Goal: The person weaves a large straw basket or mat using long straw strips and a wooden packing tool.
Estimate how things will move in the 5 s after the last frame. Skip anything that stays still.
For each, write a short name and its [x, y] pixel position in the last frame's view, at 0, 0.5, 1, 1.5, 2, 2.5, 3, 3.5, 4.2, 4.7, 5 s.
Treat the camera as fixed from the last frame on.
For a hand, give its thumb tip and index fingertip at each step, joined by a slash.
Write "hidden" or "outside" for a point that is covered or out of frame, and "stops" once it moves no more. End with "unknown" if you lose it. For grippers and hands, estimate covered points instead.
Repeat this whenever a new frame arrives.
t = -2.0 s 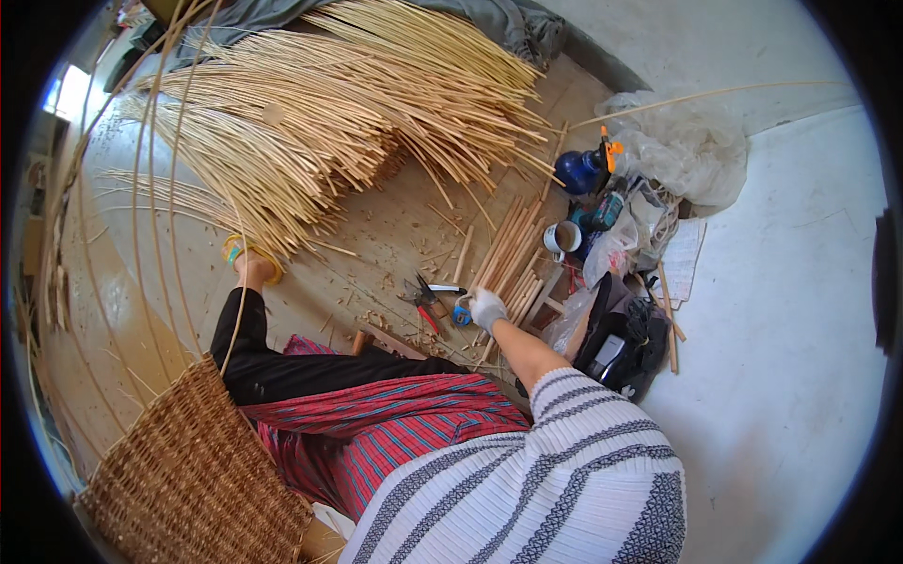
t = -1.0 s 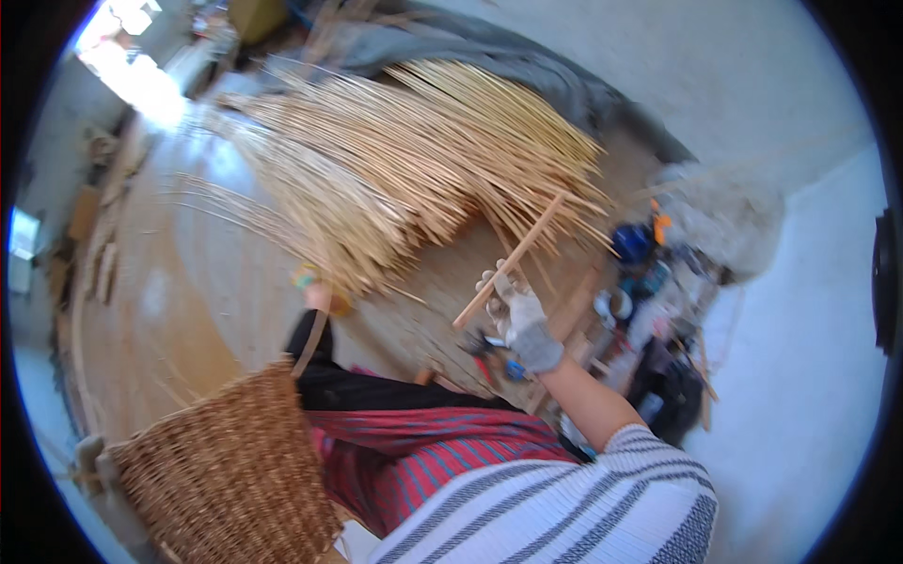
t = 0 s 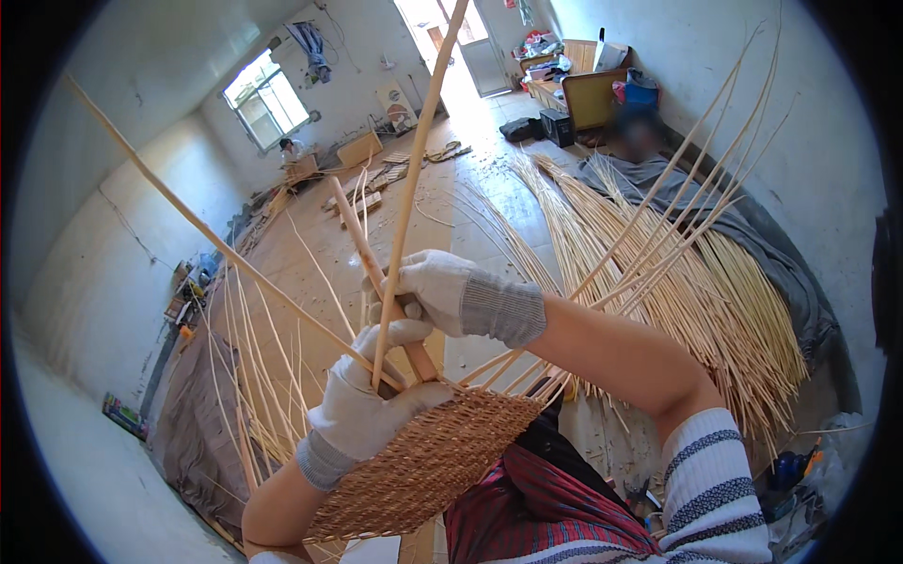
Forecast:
woven straw basket: [412, 460] [420, 451] [420, 453] [425, 455] [429, 444] [427, 453] [416, 453] [424, 455] [425, 451] [411, 457] [411, 457]
short wooden stick: [381, 279] [392, 315] [376, 287] [379, 292] [376, 296] [377, 298] hidden hidden [360, 291] [364, 285] [365, 281]
left hand: [439, 394]/[416, 330] [428, 383]/[407, 333] [413, 364]/[399, 321] [414, 353]/[417, 365] [409, 347]/[401, 356] [417, 368]/[416, 341] [423, 366]/[407, 346] [424, 366]/[405, 348] [427, 349]/[398, 353] [424, 355]/[411, 341] [434, 352]/[415, 338]
right hand: [382, 280]/[376, 294] [466, 102]/[390, 105] [573, 224]/[540, 199] [598, 221]/[570, 189] [544, 410]/[517, 398] [522, 417]/[501, 407] [540, 451]/[491, 443] [514, 251]/[516, 196] [410, 347]/[388, 315] [448, 350]/[422, 325] [369, 153]/[384, 129]

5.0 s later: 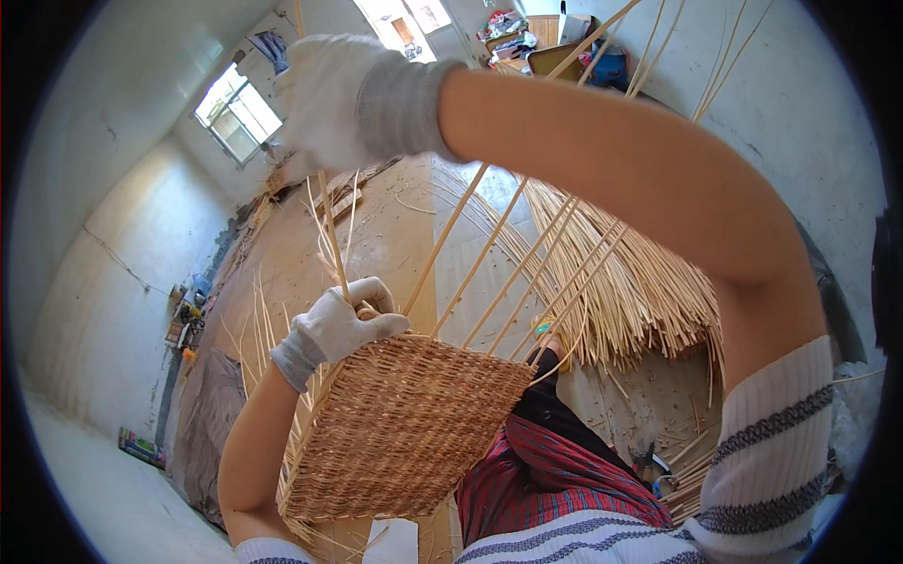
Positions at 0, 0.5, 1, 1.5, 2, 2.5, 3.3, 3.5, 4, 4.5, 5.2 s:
woven straw basket: [395, 429] [389, 426] [395, 431] [267, 402] [344, 373] [472, 401] [472, 399] [476, 397] [468, 404] [466, 410] [472, 411]
short wooden stick: [334, 268] [339, 279] [320, 280] [334, 332] [346, 368] [355, 394] [344, 399] [349, 407] [352, 401] hidden hidden
left hand: [404, 325]/[387, 315] [404, 317]/[395, 302] [406, 345]/[353, 343] [274, 417]/[244, 397] [226, 402]/[221, 390] [419, 418]/[405, 419] [411, 416]/[402, 421] [416, 416]/[404, 422] [424, 423]/[415, 422] [434, 416]/[423, 417] [427, 412]/[414, 399]
right hand: [315, 151]/[328, 129] [487, 356]/[479, 350] [513, 396]/[532, 371] [406, 269]/[421, 242] [391, 255]/[394, 192] [512, 339]/[511, 315] [453, 514]/[487, 502] [425, 556]/[489, 523] [457, 399]/[464, 419] [489, 386]/[480, 388] [380, 406]/[366, 395]

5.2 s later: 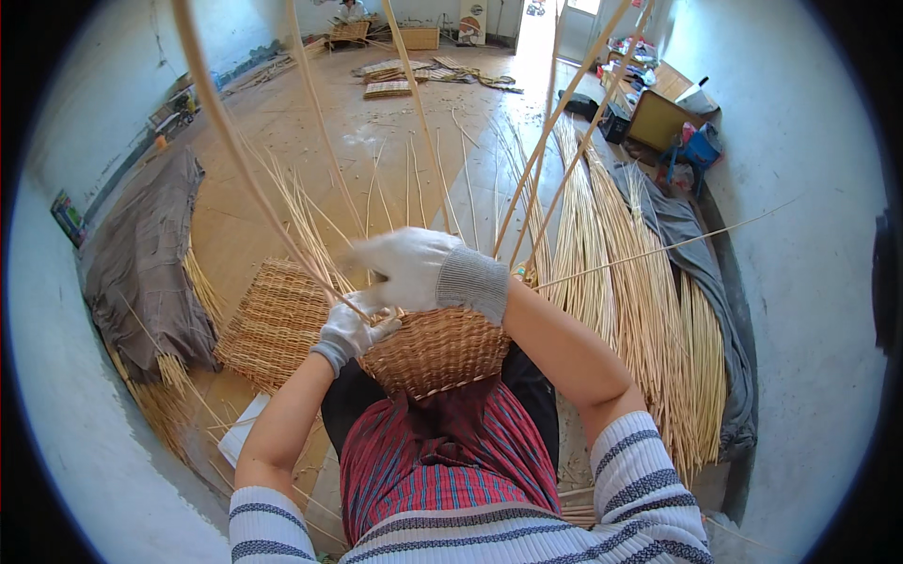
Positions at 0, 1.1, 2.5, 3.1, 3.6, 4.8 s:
woven straw basket: [435, 350] [438, 345] [447, 339] [451, 336] [444, 341] [452, 332]
short wooden stick: hidden [321, 303] [328, 280] [325, 295] stops
left hand: [389, 325]/[381, 304] [429, 312]/[407, 302] [427, 320]/[419, 293] [451, 298]/[436, 287] [446, 301]/[440, 279] [473, 296]/[455, 285]
right hand: [369, 297]/[355, 276] [477, 311]/[474, 308] [509, 290]/[517, 294] [488, 350]/[485, 346] [444, 254]/[448, 249] [503, 325]/[503, 313]

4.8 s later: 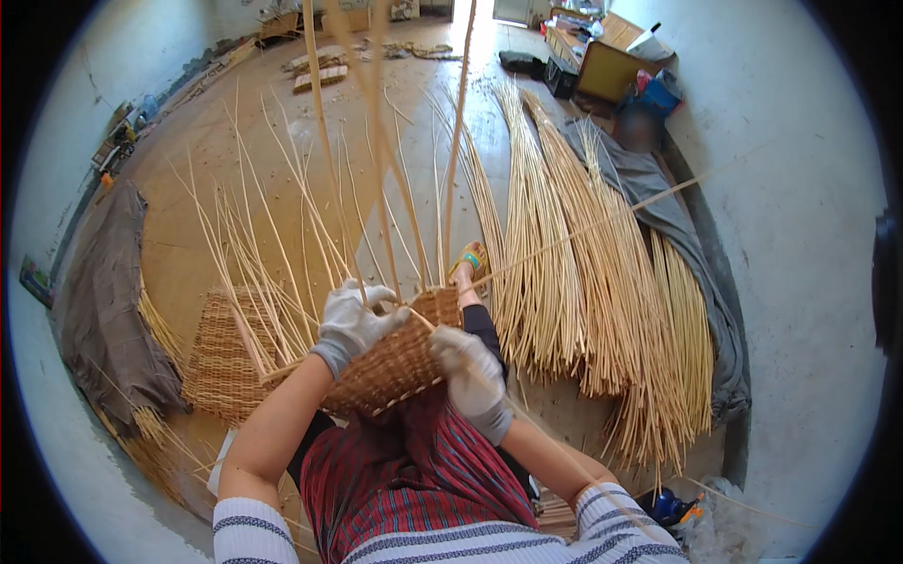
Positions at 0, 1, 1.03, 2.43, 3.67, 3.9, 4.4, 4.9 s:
woven straw basket: [388, 358] [383, 363] [385, 362] [396, 351] [411, 349] [420, 348] [402, 349] [363, 347]
short wooden stick: [248, 340] [251, 332] [251, 335] [249, 329] [263, 331] [274, 327] hidden hidden
left hand: [404, 315]/[386, 303] [390, 320]/[373, 295] [389, 321]/[373, 294] [418, 304]/[410, 274] [438, 288]/[426, 270] [450, 292]/[445, 267] [419, 297]/[421, 273] [389, 252]/[386, 241]
right hand: [438, 350]/[434, 338] [349, 269]/[351, 236] [370, 257]/[376, 231] [428, 240]/[425, 233] [470, 241]/[470, 237] [402, 225]/[412, 227] [442, 213]/[448, 204] [499, 348]/[494, 344]

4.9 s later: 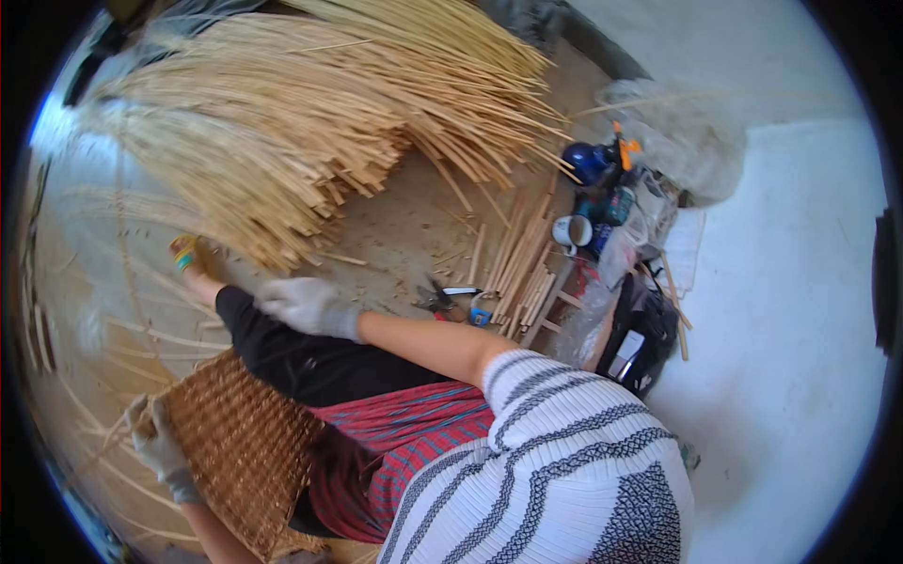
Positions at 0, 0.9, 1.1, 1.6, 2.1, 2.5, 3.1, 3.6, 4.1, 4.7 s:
woven straw basket: [240, 448] [240, 435] [241, 438] [236, 449] [236, 434] [228, 432] [232, 423] [230, 433] stops
short wooden stick: hidden hidden hidden [457, 240] [103, 345] [122, 354] [116, 364] [103, 376] [111, 384] [112, 382]
left hand: [153, 403]/[145, 398] [150, 400]/[142, 396] [154, 402]/[147, 398] [149, 413]/[137, 408] [194, 391]/[157, 380] [188, 389]/[159, 369] [180, 381]/[157, 367] [177, 386]/[157, 373] [177, 387]/[169, 383] [160, 375]/[165, 385]
right hand: [266, 308]/[266, 302] [497, 266]/[510, 266] [500, 270]/[510, 270] [430, 280]/[431, 276] [120, 354]/[123, 365] [129, 354]/[134, 371] [126, 256]/[122, 270] [146, 243]/[141, 266] [133, 244]/[129, 268] [182, 204]/[167, 219]

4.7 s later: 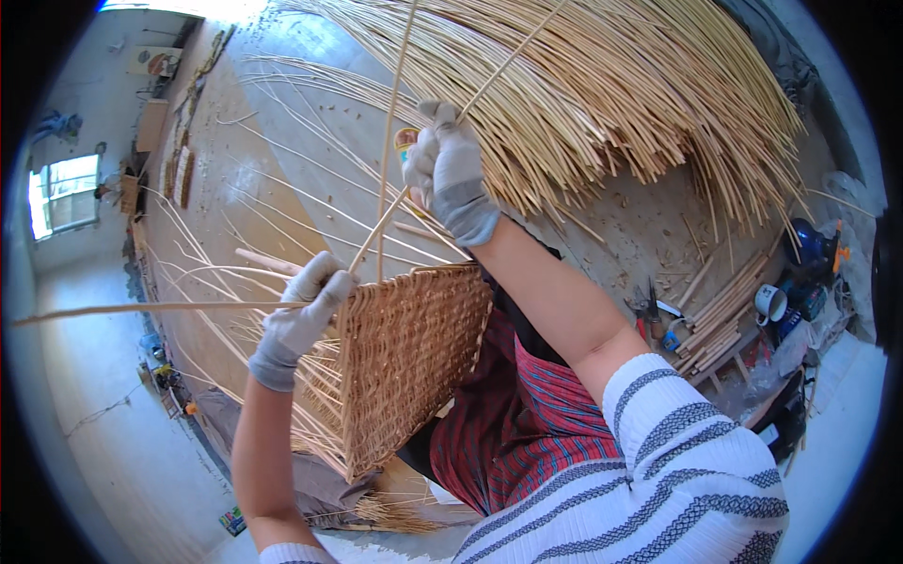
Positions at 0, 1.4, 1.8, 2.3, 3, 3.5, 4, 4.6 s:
woven straw basket: [409, 360] [411, 371] [404, 372] [408, 368] [410, 353] [407, 363] [410, 359] [368, 426]
short wooden stick: [420, 233] hidden hidden hidden hidden hidden [423, 235] [313, 273]
short wooden stick: [274, 264] hidden hidden hidden [282, 261] [284, 278] [291, 268] [237, 456]
left hand: [348, 277]/[347, 288] [351, 271]/[345, 263] [348, 270]/[342, 263] [353, 274]/[349, 271] [364, 278]/[353, 286] [361, 286]/[357, 273] [364, 280]/[352, 262] [314, 502]/[281, 491]
right hand: [445, 103]/[420, 113] [375, 271]/[382, 263] [369, 278]/[372, 271] [399, 260]/[401, 255] [357, 290]/[331, 282] [384, 294]/[373, 285] [386, 141]/[377, 128] [399, 243]/[394, 240]

